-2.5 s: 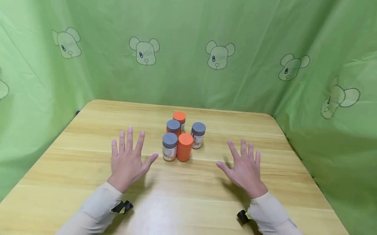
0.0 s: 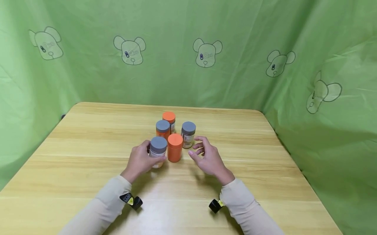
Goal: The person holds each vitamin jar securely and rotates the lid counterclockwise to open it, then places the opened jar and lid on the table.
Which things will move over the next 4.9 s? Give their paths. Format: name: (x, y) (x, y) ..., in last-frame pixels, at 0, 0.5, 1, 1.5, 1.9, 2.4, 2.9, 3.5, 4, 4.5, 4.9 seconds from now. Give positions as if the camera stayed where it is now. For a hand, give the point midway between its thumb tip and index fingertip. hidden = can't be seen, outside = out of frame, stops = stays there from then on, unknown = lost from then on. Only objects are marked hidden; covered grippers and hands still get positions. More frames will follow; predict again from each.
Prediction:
white-labeled vitamin jar: (157, 157) (169, 166) (177, 167) (179, 163) stops
gray lid with orange inside: (158, 144) (172, 156) (183, 158) (187, 156) (191, 156) stops
left hand: (170, 151) (183, 160) (191, 163) (191, 161) (195, 162) (196, 161) (195, 161) stops
right hand: (201, 145) (201, 146) (199, 149) (194, 151) (196, 152) stops

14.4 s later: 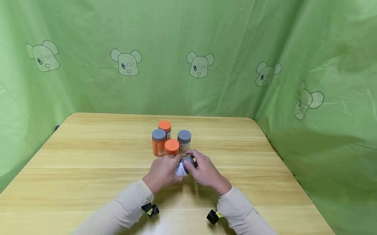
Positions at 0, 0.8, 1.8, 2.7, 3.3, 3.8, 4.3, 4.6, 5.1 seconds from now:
white-labeled vitamin jar: (180, 170) (179, 170) (178, 169) (161, 166) (144, 153) (139, 152) stops
gray lid with orange inside: (188, 163) (189, 162) (189, 162) (206, 163) (220, 161) (224, 161) stops
left hand: (191, 168) (190, 168) (190, 168) (174, 164) (157, 151) (152, 149) (150, 149) (150, 149) (151, 143)
right hand: (193, 156) (193, 157) (193, 158) (210, 161) (229, 162) (234, 163) (233, 164) (233, 165) (226, 153)

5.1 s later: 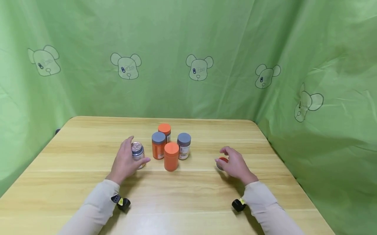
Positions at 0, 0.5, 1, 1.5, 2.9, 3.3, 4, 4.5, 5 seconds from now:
white-labeled vitamin jar with gray lid: (184, 146) (184, 146) (184, 146) (187, 149) (187, 165) (183, 169) (181, 170) stops
left hand: (151, 146) (171, 146) (179, 152) (183, 157) (190, 171) (191, 172) stops
right hand: (226, 155) (202, 142) (194, 142) (195, 141) (194, 153) (191, 157) (190, 159) stops

